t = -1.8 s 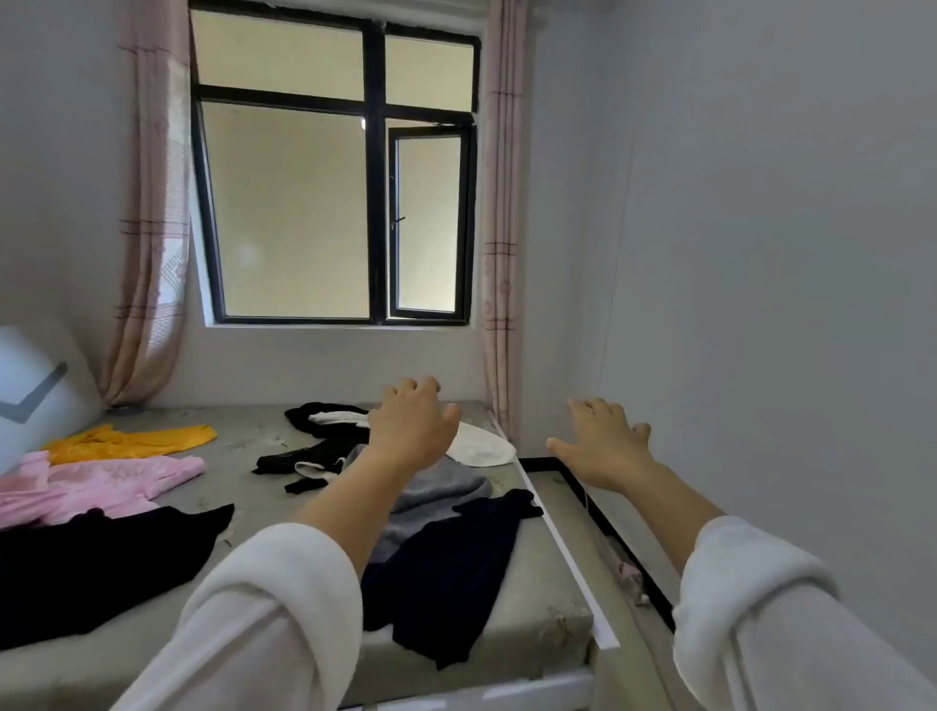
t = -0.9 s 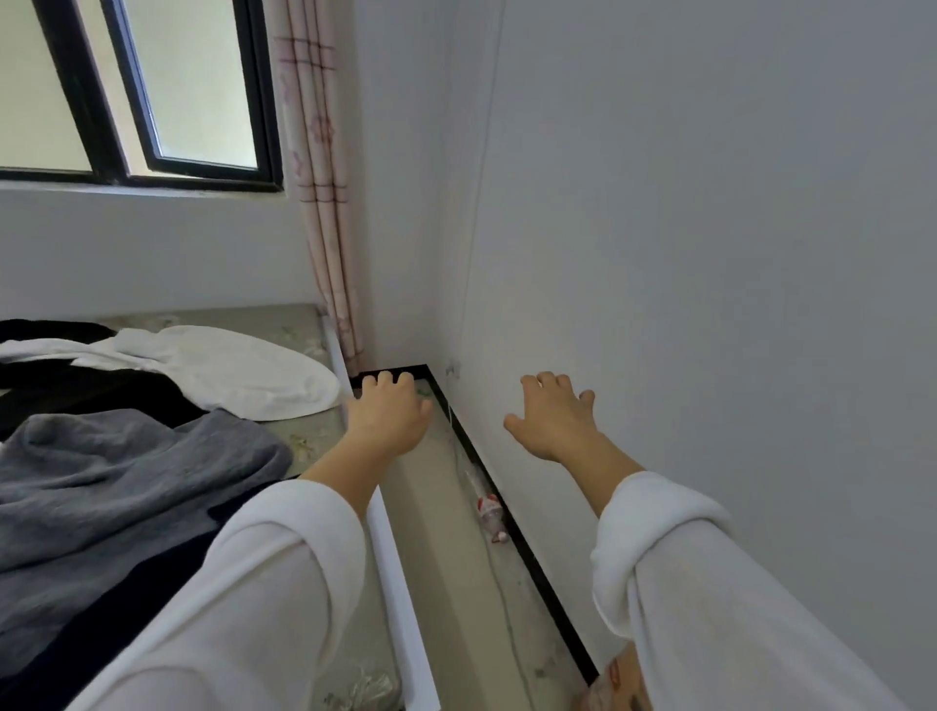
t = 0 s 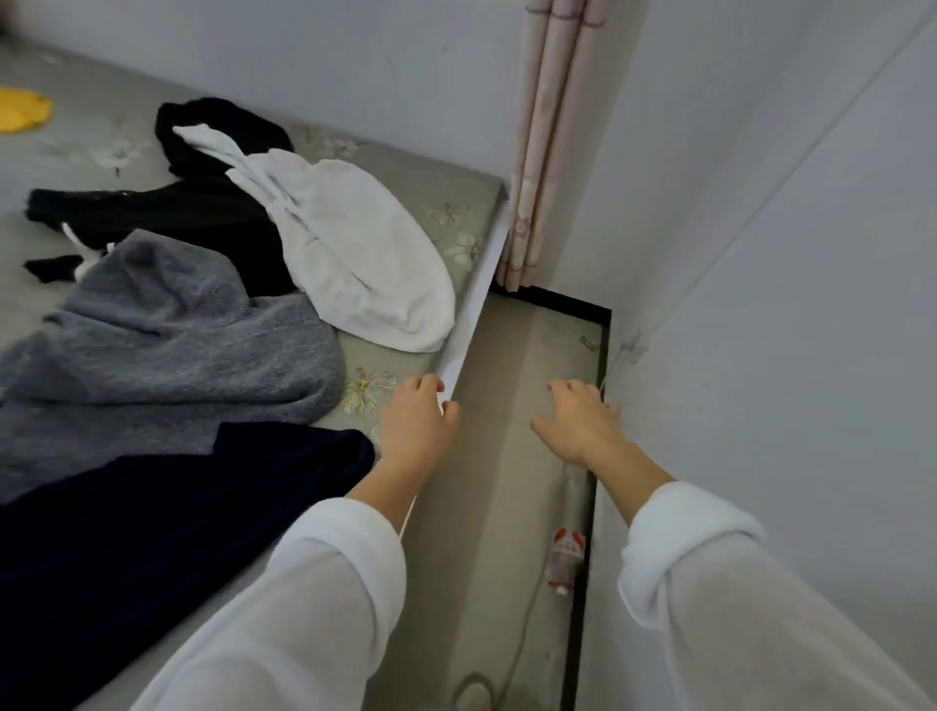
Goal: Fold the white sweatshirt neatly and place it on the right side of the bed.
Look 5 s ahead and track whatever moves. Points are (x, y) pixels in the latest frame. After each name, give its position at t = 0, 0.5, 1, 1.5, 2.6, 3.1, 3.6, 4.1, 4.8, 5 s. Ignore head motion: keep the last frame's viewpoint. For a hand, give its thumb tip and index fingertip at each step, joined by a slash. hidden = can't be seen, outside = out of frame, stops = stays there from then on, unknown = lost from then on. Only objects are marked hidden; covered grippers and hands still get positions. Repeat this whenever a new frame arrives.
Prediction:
white sweatshirt: (359, 249) (359, 249) (359, 249) (362, 234) (364, 256) (358, 262) (358, 270) (361, 185) (357, 143) (326, 113)
left hand: (445, 397)/(437, 383) (376, 305)/(364, 303) (336, 293)/(310, 287) (302, 239)/(314, 234) (326, 236)/(314, 226) (283, 317)/(277, 315) (326, 279)/(319, 278) (245, 155)/(239, 135) (192, 46)/(164, 60) outside
right hand: (536, 413)/(549, 386) (452, 292)/(458, 280) (412, 292)/(413, 282) (414, 275)/(412, 282) (387, 226)/(388, 226) (388, 239)/(375, 242) (363, 206)/(362, 206) (359, 90)/(355, 80) outside outside

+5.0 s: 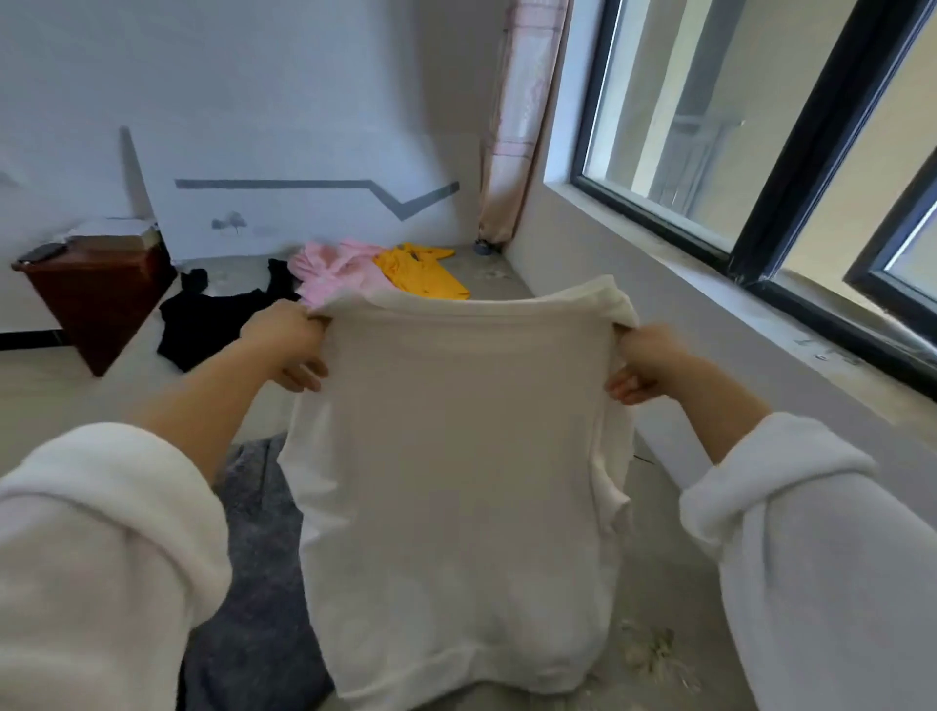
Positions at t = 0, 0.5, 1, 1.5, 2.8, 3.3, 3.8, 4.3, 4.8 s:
white sweatshirt: (461, 484) (504, 370) (502, 571) (490, 574) (485, 574) (487, 572) (480, 572) (471, 571) (476, 550)
left hand: (322, 320)/(324, 340) (327, 356)/(341, 314) outside outside outside/(652, 660) (662, 694)/(628, 622) (672, 691)/(637, 650) (488, 606)/(488, 594) (489, 504)/(487, 509)
right hand: (618, 335)/(615, 363) (692, 330)/(671, 310) (663, 687)/(649, 707) outside (684, 566)/(712, 538) (720, 516)/(709, 515) (529, 536)/(521, 525) (587, 622)/(573, 558) (578, 620)/(578, 554)

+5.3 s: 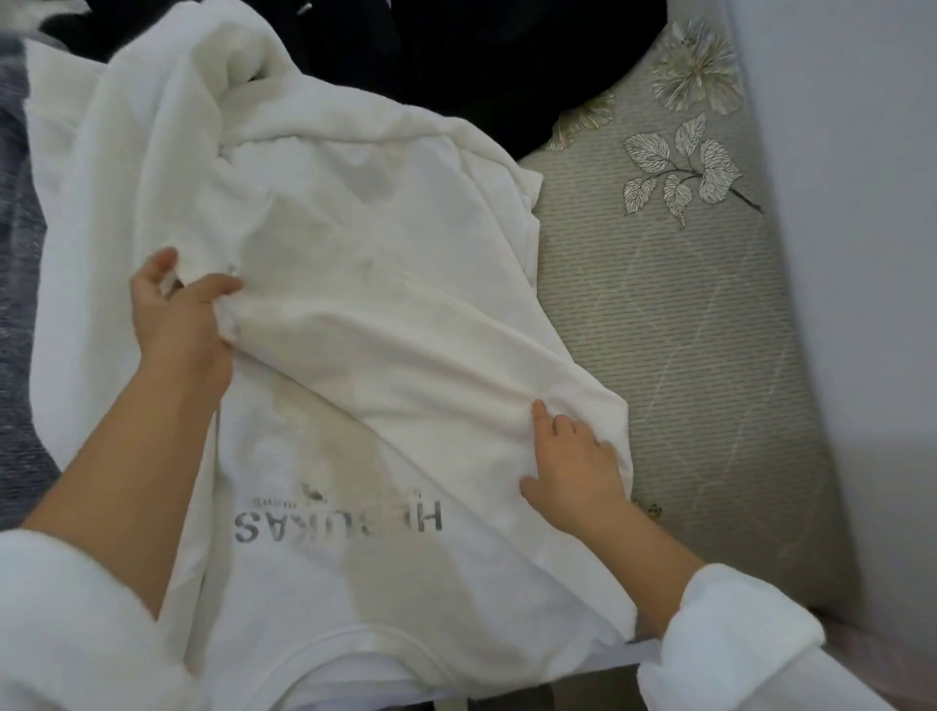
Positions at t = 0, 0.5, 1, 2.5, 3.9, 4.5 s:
white sweatshirt: (344, 359) (345, 361) (354, 378) (259, 419) (334, 405) (324, 322)
left hand: (244, 280)/(182, 247) (250, 261)/(214, 217) (332, 594)/(272, 539) (55, 588)/outside (202, 558)/(215, 506) (431, 339)/(419, 290)
right hand: (521, 465)/(537, 392) (593, 423)/(604, 407) (570, 537)/(620, 533) (122, 391)/(149, 399) (511, 349)/(563, 326) (532, 181)/(529, 207)

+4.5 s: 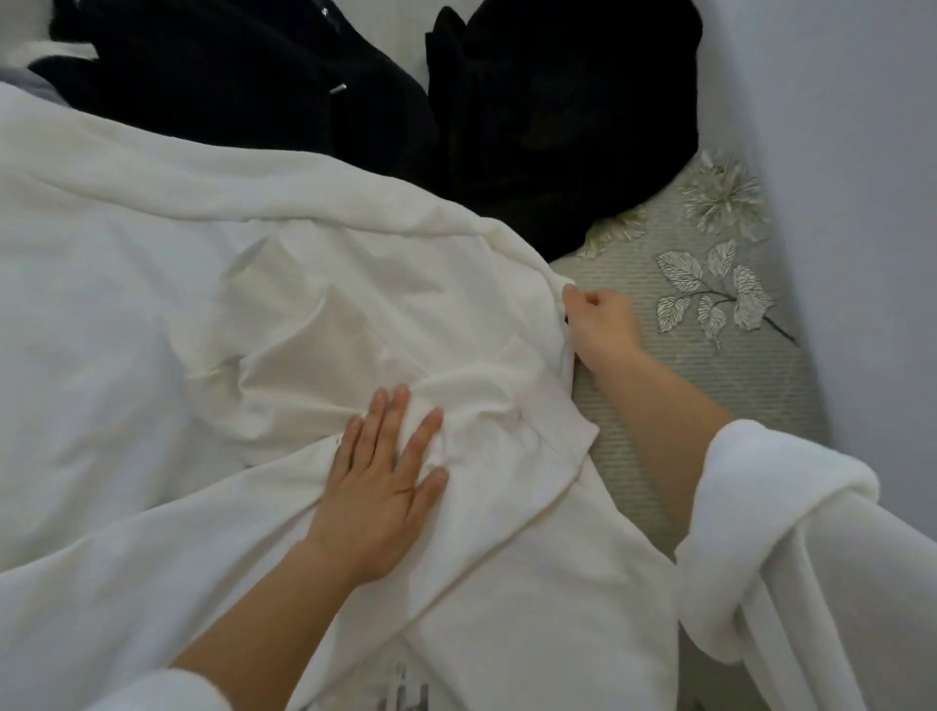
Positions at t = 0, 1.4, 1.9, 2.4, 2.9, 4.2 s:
white sweatshirt: (307, 425) (345, 502) (345, 502) (358, 510) outside (374, 590)
left hand: (438, 463)/(429, 399) (390, 692)/(380, 606) outside outside outside outside
right hand: (564, 288)/(558, 314) (514, 697)/(523, 610) outside outside outside (673, 623)/(696, 601)

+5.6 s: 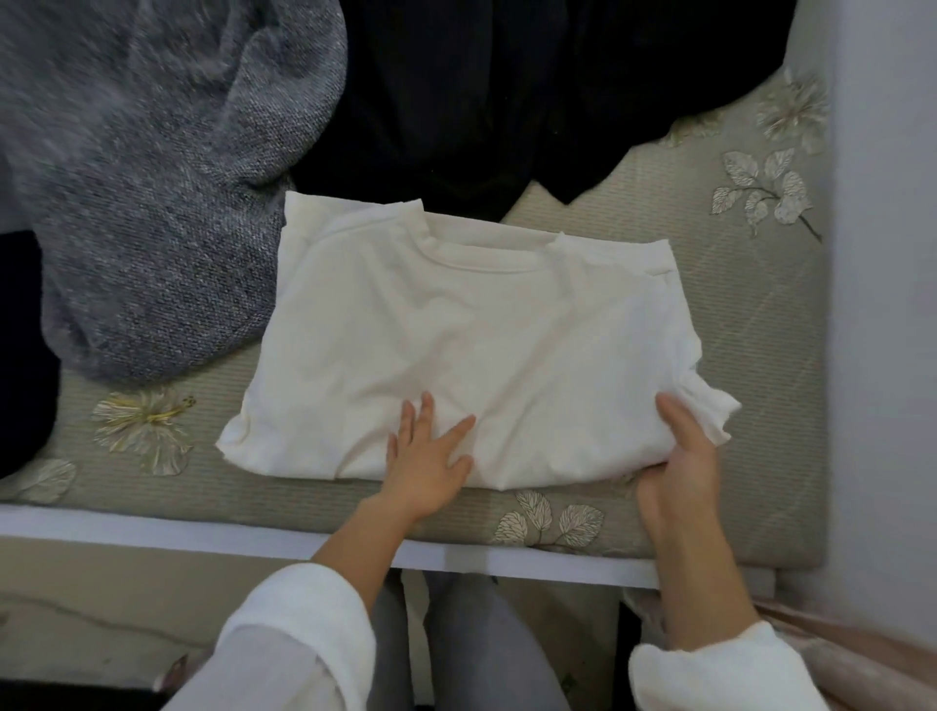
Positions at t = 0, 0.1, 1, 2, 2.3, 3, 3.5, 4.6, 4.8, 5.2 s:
white sweatshirt: (476, 359) (449, 353) (364, 344) (367, 387) (370, 414) (352, 429) (360, 430) (696, 426) (767, 417) (757, 413)
left hand: (468, 449)/(467, 411) (451, 413)/(459, 401) (262, 423)/(240, 408) (319, 482)/(312, 487) (288, 516)/(283, 494) (239, 473)/(193, 442) (258, 453)/(221, 405) (665, 339)/(670, 326) (803, 307)/(809, 297) (704, 420)/(716, 372)
right hand: (652, 396)/(659, 376) (593, 367)/(602, 336) (407, 427)/(456, 411) (459, 387)/(513, 357) (466, 465)/(498, 445) (452, 401)/(496, 359) (453, 421)/(502, 374) (749, 520)/(756, 523) (776, 527)/(783, 525) (764, 513)/(830, 532)

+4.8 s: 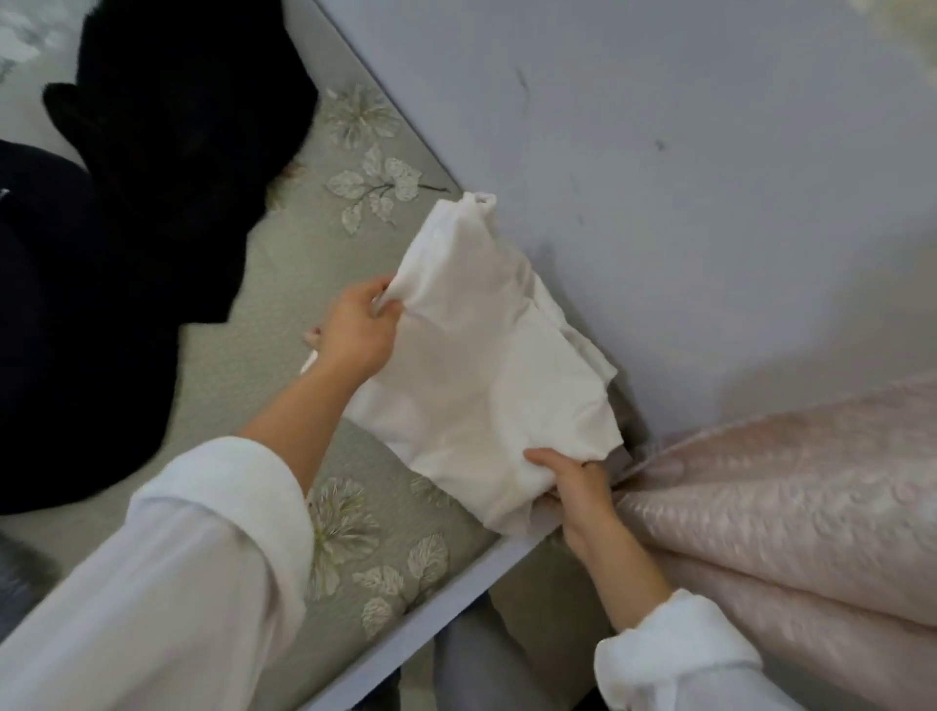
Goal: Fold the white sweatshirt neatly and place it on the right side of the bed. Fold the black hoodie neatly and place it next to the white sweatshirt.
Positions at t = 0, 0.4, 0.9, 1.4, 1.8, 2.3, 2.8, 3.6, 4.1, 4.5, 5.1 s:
black hoodie with cream hood: (80, 337) (80, 337) (80, 337) (80, 337) (80, 337) (48, 320) outside outside outside outside outside
left hand: (392, 295)/(401, 278) (439, 406)/(422, 362) (418, 463)/(413, 423) (98, 607)/(101, 563) outside outside/(10, 465) unknown
right hand: (525, 452)/(545, 435) (536, 432)/(591, 403) (485, 429)/(505, 397) (201, 519)/(223, 473) (80, 451)/(80, 377) (92, 422)/(96, 433) unknown

